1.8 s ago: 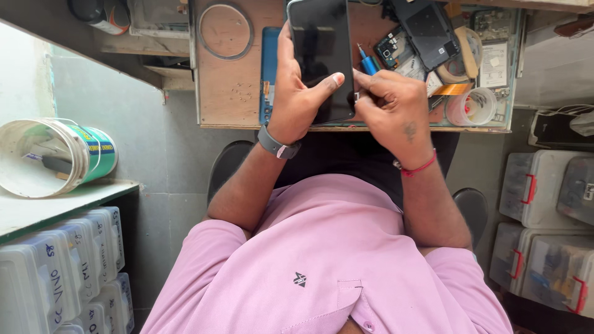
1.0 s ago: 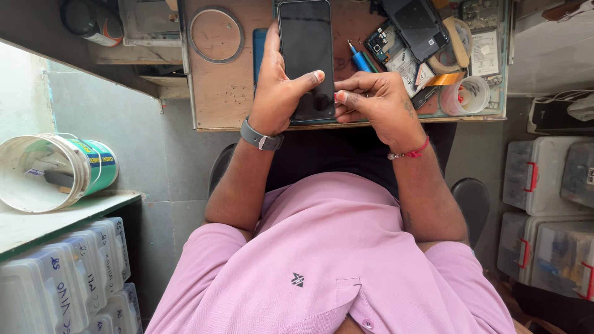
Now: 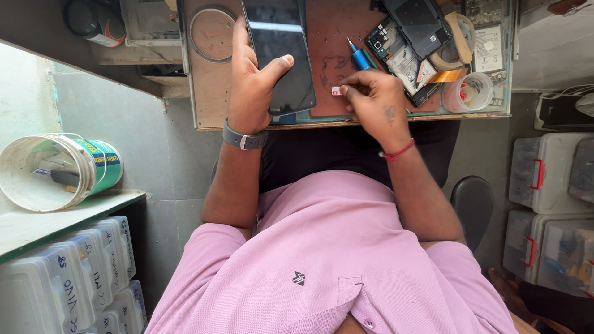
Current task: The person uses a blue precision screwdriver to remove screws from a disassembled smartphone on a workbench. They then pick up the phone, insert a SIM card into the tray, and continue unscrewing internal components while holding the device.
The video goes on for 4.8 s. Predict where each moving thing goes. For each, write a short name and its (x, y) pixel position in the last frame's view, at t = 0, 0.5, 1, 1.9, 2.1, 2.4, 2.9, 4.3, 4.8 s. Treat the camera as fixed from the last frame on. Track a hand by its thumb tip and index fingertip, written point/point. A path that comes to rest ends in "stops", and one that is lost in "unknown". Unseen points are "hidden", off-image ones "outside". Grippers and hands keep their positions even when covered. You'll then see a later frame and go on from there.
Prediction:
smartphone with exposed battery: (280, 54) (341, 73) (376, 77) (385, 76) (383, 77) (382, 78) (381, 78) (341, 105) (341, 102)
left hand: (288, 62)/(257, 10) (331, 88)/(316, 28) (352, 125)/(367, 74) (354, 129)/(372, 82) (353, 126)/(370, 86) (353, 124)/(368, 89) (352, 120)/(364, 90) (307, 97)/(316, 66) (295, 107)/(310, 84)
right hand: (344, 89)/(341, 85) (353, 97)/(365, 55) (381, 91)/(384, 58) (383, 94)/(399, 57) (381, 96)/(400, 58) (380, 96)/(399, 57) (376, 100)/(397, 60) (318, 147)/(361, 81) (326, 127)/(363, 72)

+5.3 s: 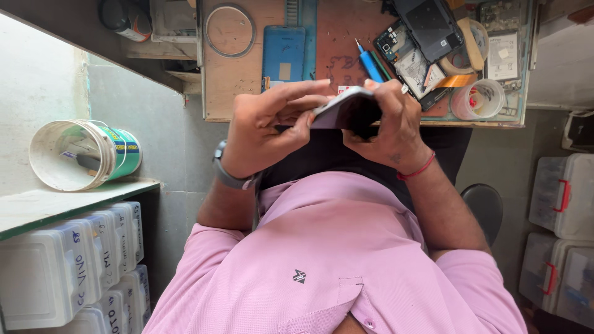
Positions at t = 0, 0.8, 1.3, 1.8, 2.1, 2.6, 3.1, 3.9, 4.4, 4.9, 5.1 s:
smartphone with exposed battery: (348, 111) (314, 114) (351, 106) (390, 86) (396, 86) (385, 81) (377, 77) (380, 78) (393, 84) (384, 82) (397, 76)
white inner phone frame: hidden hidden hidden hidden hidden hidden hidden hidden (403, 63) (391, 55) (396, 43)
left hand: (307, 117)/(319, 85) (271, 155)/(285, 132) (308, 155)/(322, 146) (325, 132)/(343, 113) (332, 128)/(347, 107) (348, 120)/(345, 112) (350, 117)/(354, 94) (363, 106)/(366, 89) (355, 128)/(371, 106) (359, 136)/(362, 95) (351, 80)/(326, 9)
right hand: (343, 119)/(372, 84) (319, 146)/(359, 83) (343, 127)/(384, 65) (361, 113)/(439, 63) (351, 115)/(452, 67) (333, 122)/(432, 57) (328, 127)/(412, 61) (327, 137)/(408, 68) (388, 116)/(411, 51) (414, 117)/(385, 62) (440, 113)/(387, 67)

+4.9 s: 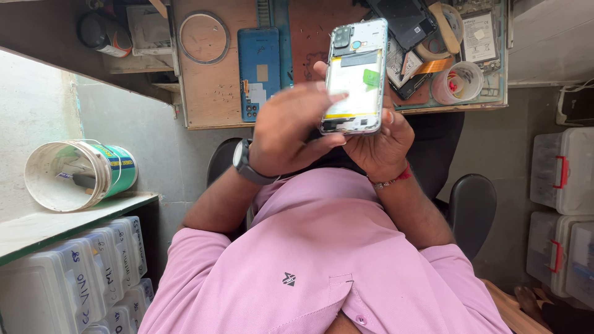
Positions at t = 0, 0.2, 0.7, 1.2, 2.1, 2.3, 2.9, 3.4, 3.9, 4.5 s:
smartphone with exposed battery: (355, 76) (369, 69) (322, 73) (305, 66) (315, 65) (315, 70) (314, 71) (313, 73) (333, 85) (346, 90)
white inner phone frame: (359, 48) (364, 36) (307, 45) (289, 48) hidden hidden hidden hidden (322, 64) (343, 60)
left hand: (336, 132)/(331, 92) (321, 78)/(289, 10) (317, 99)/(288, 19) (330, 91)/(282, 32) (358, 114)/(288, 34) (357, 111)/(287, 31) (357, 110)/(286, 32) (356, 110)/(289, 34) (348, 111)/(293, 27) (334, 120)/(310, 22)
right hand: (388, 108)/(356, 56) (414, 101)/(358, 60) (387, 95)/(362, 93) (349, 106)/(349, 111) (331, 75)/(304, 27) (332, 76)/(306, 24) (323, 68)/(299, 24) (315, 61)/(306, 41) (331, 54)/(328, 24) (394, 87)/(332, 90)

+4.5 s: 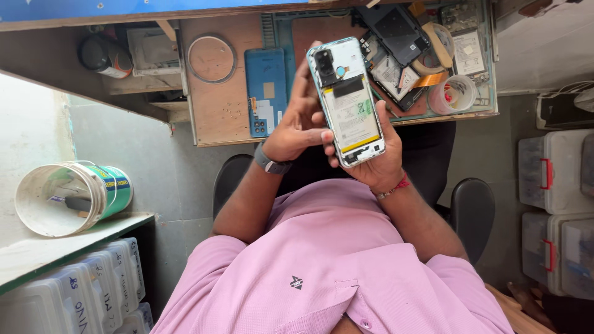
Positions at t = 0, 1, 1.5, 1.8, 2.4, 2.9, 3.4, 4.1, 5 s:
smartphone with exposed battery: (345, 102) (359, 100) (377, 84) (377, 88) (363, 117) (366, 109) (359, 117) (313, 111) (309, 113)
white inner phone frame: (342, 75) (372, 77) hidden hidden hidden (381, 82) (348, 93) (310, 97) (306, 96)
left hand: (336, 131)/(310, 41) (350, 111)/(357, 78) (379, 96)/(403, 46) (388, 90)/(410, 53) (400, 91)/(407, 74) (379, 66)/(395, 37) (299, 84)/(354, 63) (256, 82)/(330, 73) (257, 79)/(329, 84)
right hand: (389, 99)/(331, 102) (345, 125)/(379, 70) (333, 129)/(386, 72) (337, 130)/(389, 74) (329, 134)/(367, 84) (367, 138)/(372, 84) (399, 125)/(362, 98) (337, 127)/(344, 119) (346, 117)/(353, 114)

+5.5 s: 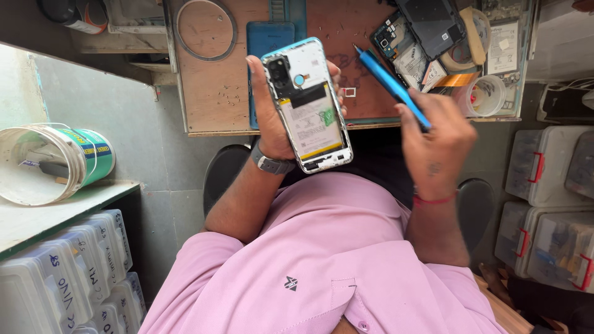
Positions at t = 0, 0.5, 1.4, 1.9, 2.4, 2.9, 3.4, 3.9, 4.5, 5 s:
smartphone with exposed battery: (306, 106) (308, 105) (310, 103) (316, 106) (319, 108) (324, 111) (328, 112) stops
blue precision screwdriver: (394, 88) (429, 74) (463, 51) (451, 85) (475, 99) (436, 117) (417, 115) (420, 116) (434, 111) (444, 116)
white inner phone frame: (300, 83) (301, 82) (304, 80) (311, 85) (315, 86) (321, 89) (324, 90) stops
left hand: (241, 62)/(331, 71) (242, 59)/(332, 64) (249, 60)/(333, 64) (257, 60)/(340, 72) (259, 61)/(343, 74) (268, 66)/(346, 72) (275, 68)/(348, 71) (280, 70)/(348, 66) (273, 67)/(346, 69) (275, 65)/(351, 67)
right hand: (403, 105)/(413, 92) (414, 73)/(490, 53) (414, 65)/(409, 61) (430, 80)/(450, 64) (503, 98)/outside (451, 122)/(552, 140) (413, 121)/(494, 136) (420, 118)/(509, 133) (442, 119)/(551, 132) (456, 120)/(561, 138)

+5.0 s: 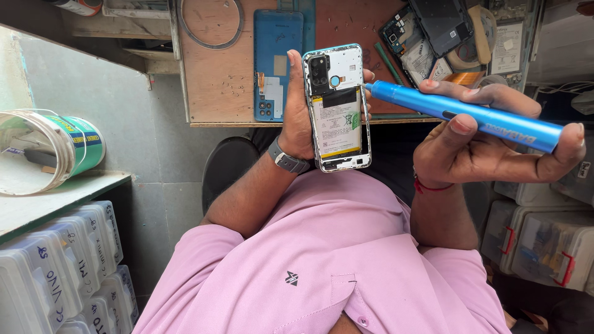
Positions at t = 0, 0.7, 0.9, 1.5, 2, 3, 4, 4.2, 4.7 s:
smartphone with exposed battery: (337, 109) (336, 107) (334, 106) (336, 108) (335, 109) (234, 134) (331, 109) (333, 111) (334, 117)
blue precision screwdriver: (464, 114) (434, 102) (429, 98) (440, 97) (483, 113) (275, 63) (382, 82) (381, 69) (374, 61)
white inner phone frame: (335, 85) (335, 84) (332, 83) (335, 86) (334, 85) (215, 114) (326, 85) (329, 87) (353, 91)
left hand: (284, 56)/(361, 63) (287, 58)/(356, 66) (287, 57)/(359, 69) (289, 57)/(362, 72) (284, 59)/(361, 73) (157, 114)/(219, 80) (265, 65)/(360, 60) (275, 68)/(359, 59) (299, 83)/(340, 39)
right hand: (473, 120)/(582, 141) (420, 107)/(505, 111) (419, 97)/(509, 100) (425, 99)/(521, 101) (513, 127)/outside (274, 52)/(320, 21) (388, 106)/(399, 101) (383, 97)/(403, 79) (359, 155)/(357, 99)

